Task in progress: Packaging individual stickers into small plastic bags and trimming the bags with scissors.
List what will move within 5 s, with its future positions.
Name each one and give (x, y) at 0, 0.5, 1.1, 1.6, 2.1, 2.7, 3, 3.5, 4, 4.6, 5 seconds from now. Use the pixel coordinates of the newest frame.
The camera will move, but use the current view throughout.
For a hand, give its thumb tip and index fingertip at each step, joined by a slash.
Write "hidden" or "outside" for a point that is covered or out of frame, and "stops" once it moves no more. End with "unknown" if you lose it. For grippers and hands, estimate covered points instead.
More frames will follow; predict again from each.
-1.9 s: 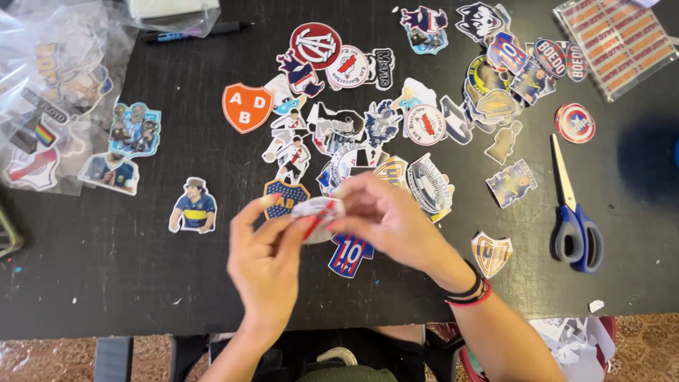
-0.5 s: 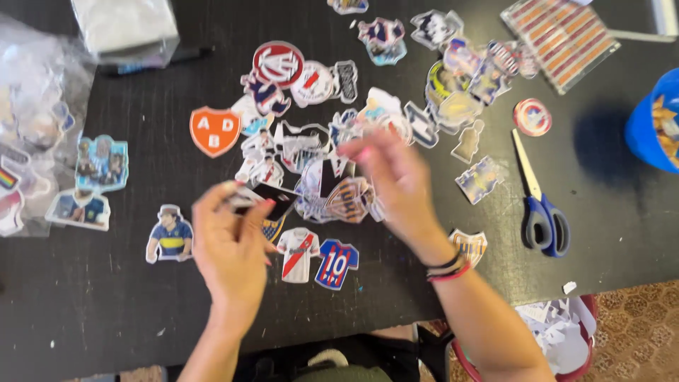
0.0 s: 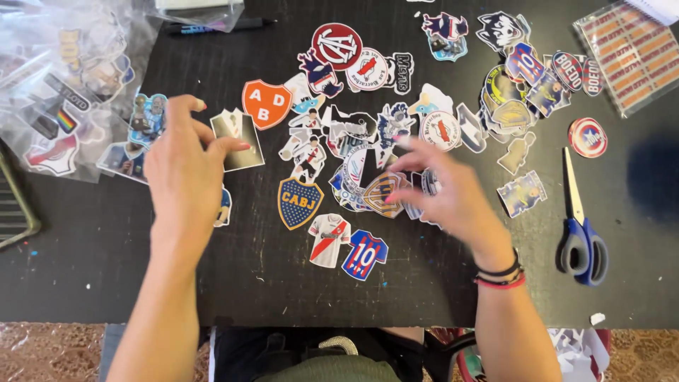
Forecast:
black suit stickers: (238, 140) (254, 130) (356, 195) (324, 179) (334, 196) (347, 197) (332, 213) (325, 202) (328, 201) (353, 204) (373, 180)
orange striped shield sticker: (384, 195) (393, 190) (443, 182) (445, 184) stops
small clear plastic bag: hidden hidden hidden hidden hidden hidden hidden hidden hidden (297, 79) (343, 131)
pack of clear plastic bags: (196, 11) (196, 11) (196, 11) (196, 11) (196, 11) (196, 11) outside outside outside outside outside
left hand: (234, 143)/(202, 111) (255, 130)/(227, 116) (347, 193)/(339, 177) (320, 178)/(311, 149) (332, 195)/(330, 167) (206, 13)/(210, 20) (221, 41)/(228, 38) (217, 7)/outside (200, 7)/outside (262, 75)/(259, 62) (317, 146)/(309, 147)
right hand: (393, 196)/(399, 148) (371, 203)/(384, 150) (424, 192)/(436, 152) (404, 205)/(420, 158) (339, 202)/(357, 137) (357, 202)/(360, 159) (339, 218)/(341, 182) (333, 213)/(338, 181) (335, 212)/(339, 180) (361, 204)/(370, 201) (385, 182)/(379, 174)

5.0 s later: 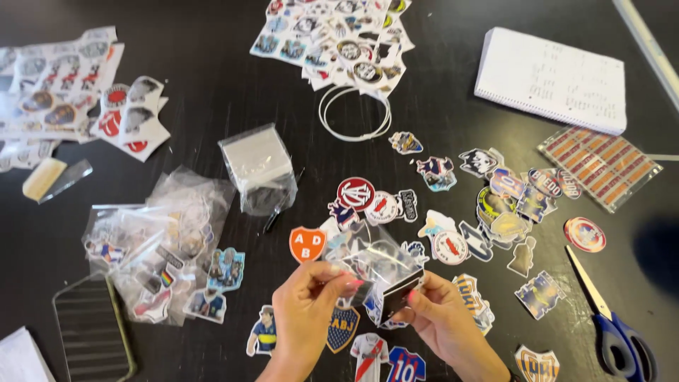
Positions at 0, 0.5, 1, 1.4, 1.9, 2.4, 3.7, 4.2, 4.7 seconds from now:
black suit stickers: (399, 296) (444, 286) (491, 281) (405, 367) (391, 378) outside hidden (398, 327) (433, 280)
small clear plastic bag: (368, 260) (383, 282) (402, 277) (341, 323) (381, 356) (384, 361) (369, 330) (382, 337) (374, 321)
left hand: (349, 276)/(344, 278) (335, 267)/(320, 269) (332, 268)/(322, 257) (375, 373)/(387, 344) (374, 354)/(375, 346) (369, 344)/(359, 329) (369, 338)/(353, 310) (373, 308)/(350, 286) (390, 312)/(365, 283)
right hand: (409, 298)/(403, 290) (451, 287)/(433, 291) (490, 275)/(481, 276) (422, 371)/(398, 380) (395, 376)/(395, 372) outside/(387, 374) unknown

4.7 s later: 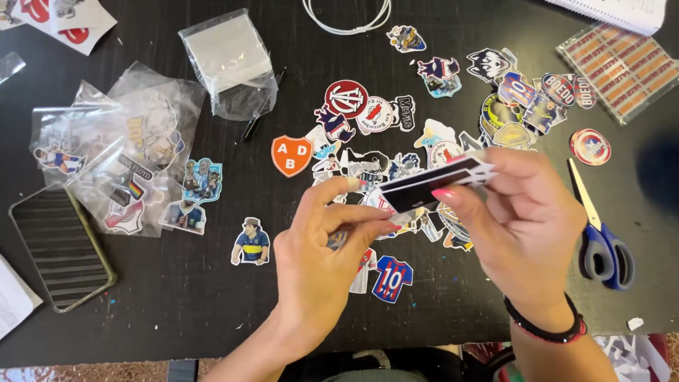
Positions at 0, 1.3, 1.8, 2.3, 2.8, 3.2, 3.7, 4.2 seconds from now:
black suit stickers: (433, 185) (408, 229) (400, 240) (402, 244) (396, 249) (387, 238) (359, 249) (365, 269)
small clear plastic bag: (366, 228) (375, 285) (377, 264) (388, 243) (401, 245) (385, 230) (372, 242) (378, 263)
left hand: (384, 219)/(357, 188) (381, 231)/(368, 191) (380, 245)/(363, 212) (369, 235)/(357, 216) (378, 255)/(360, 205) (384, 260)/(365, 217) (384, 245)/(363, 212) (383, 260)/(371, 215)
right hand: (448, 198)/(477, 164) (425, 214)/(416, 192) (410, 252)/(421, 198) (411, 251)/(424, 196) (410, 223)/(411, 184) (406, 228)/(406, 184) (387, 238)/(398, 207) (391, 267)/(395, 221)

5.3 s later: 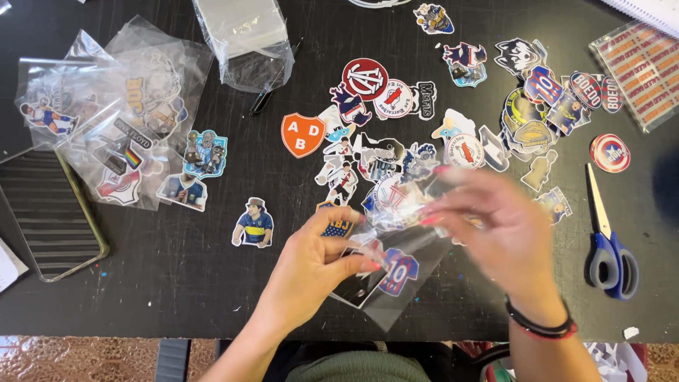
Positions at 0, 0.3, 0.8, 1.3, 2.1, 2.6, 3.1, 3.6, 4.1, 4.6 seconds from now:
black suit stickers: (356, 276) (319, 301) (208, 284) (257, 280) (259, 265) stops
small clear plastic bag: (390, 260) (340, 273) (205, 254) (246, 234) (281, 224) stops
sticker of footballer in blue and yellow shirt: (253, 224) (253, 224) (242, 232) (361, 218) (429, 235) (434, 237) (448, 244) (457, 239) (455, 218) hidden
sticker of bearded footballer in dark blue: (182, 190) (182, 190) (182, 190) (182, 190) (225, 187) (288, 151) (306, 81) (324, 86) stops
light blue team sticker: (205, 154) (205, 154) (205, 154) (205, 154) (211, 152) (218, 119) (230, 108) (240, 99) (286, 85) (286, 85)
orange ADB shield sticker: (302, 135) (302, 135) (302, 135) (302, 135) (302, 135) (310, 131) (347, 111) stops
left hand: (376, 265)/(362, 228) (327, 286)/(319, 255) (178, 256)/(163, 225) (267, 251)/(232, 231) (214, 203)/(214, 132) (245, 136)/(278, 88) (298, 65)/(286, 38) (294, 92)/(270, 34) (350, 174)/(338, 99) (338, 150)/(323, 110)
right hand: (430, 222)/(438, 181) (494, 164)/(523, 139) (246, 250)/(229, 186) (373, 209)/(381, 168) (450, 220)/(472, 189) (453, 224)/(474, 192) (471, 234)/(496, 205) (479, 226)/(502, 198) (479, 204)/(503, 176) (396, 188)/(406, 159)

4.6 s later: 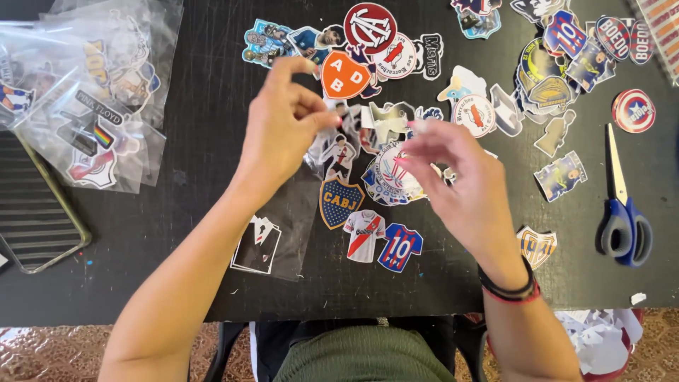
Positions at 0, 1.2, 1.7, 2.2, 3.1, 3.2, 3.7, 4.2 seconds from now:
small clear plastic bag: hidden hidden hidden hidden (227, 14) (203, 34) (339, 219) (347, 294)
pack of clear plastic bags: (229, 31) (229, 31) (229, 31) outside (234, 11) stops
bunch of white footballer stickers: (331, 143) (357, 145) (356, 151) (350, 146) (355, 155) (357, 156) (410, 144) (345, 305)
left hand: (335, 119)/(316, 73) (310, 88)/(304, 78) (247, 22)/outside outside outside outside (282, 226)/(274, 222) (358, 245)/(357, 214)
right hand: (400, 161)/(412, 127) (370, 148)/(368, 109) (361, 151)/(386, 88) (356, 152)/(376, 93) (368, 157)/(370, 152) (368, 160)/(371, 153) (414, 191)/(415, 183) (354, 300)/(353, 298)

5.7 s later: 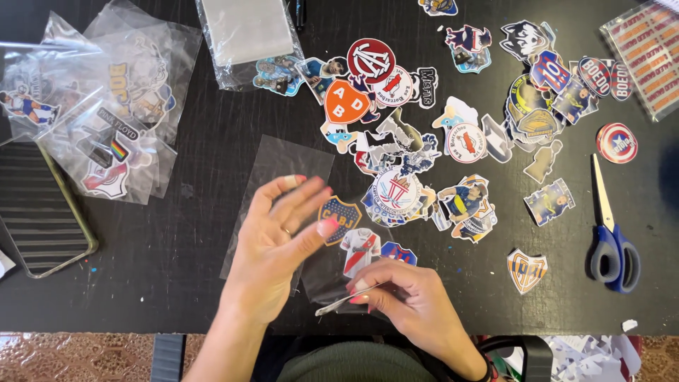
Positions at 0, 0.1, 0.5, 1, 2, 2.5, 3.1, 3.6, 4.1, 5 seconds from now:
small clear plastic bag: (339, 265) (342, 270) (376, 266) (384, 268) (359, 291) (366, 298) (395, 279) (380, 276) (374, 282) (370, 269)
bunch of white footballer stickers: (345, 301) (345, 301) (352, 311) (359, 298) (467, 240) (417, 236) (402, 232) (411, 230) (390, 231) (439, 214)
left hand: (329, 230)/(305, 191) (330, 235)/(313, 202) (333, 248)/(352, 240) (354, 259)/(359, 247) (372, 243)/(360, 220) (377, 255)/(377, 224) (400, 265)/(388, 210) (384, 255)/(373, 205) (394, 252)/(377, 202) (368, 235)/(354, 201)
right hand: (359, 292)/(355, 294) (361, 292)/(357, 293) (369, 303)/(366, 301) (373, 298)/(374, 297) (476, 245)/(483, 230) (438, 235)/(443, 206) (408, 239)/(398, 189) (421, 233)/(425, 189) (398, 241)/(397, 202) (479, 216)/(494, 201)

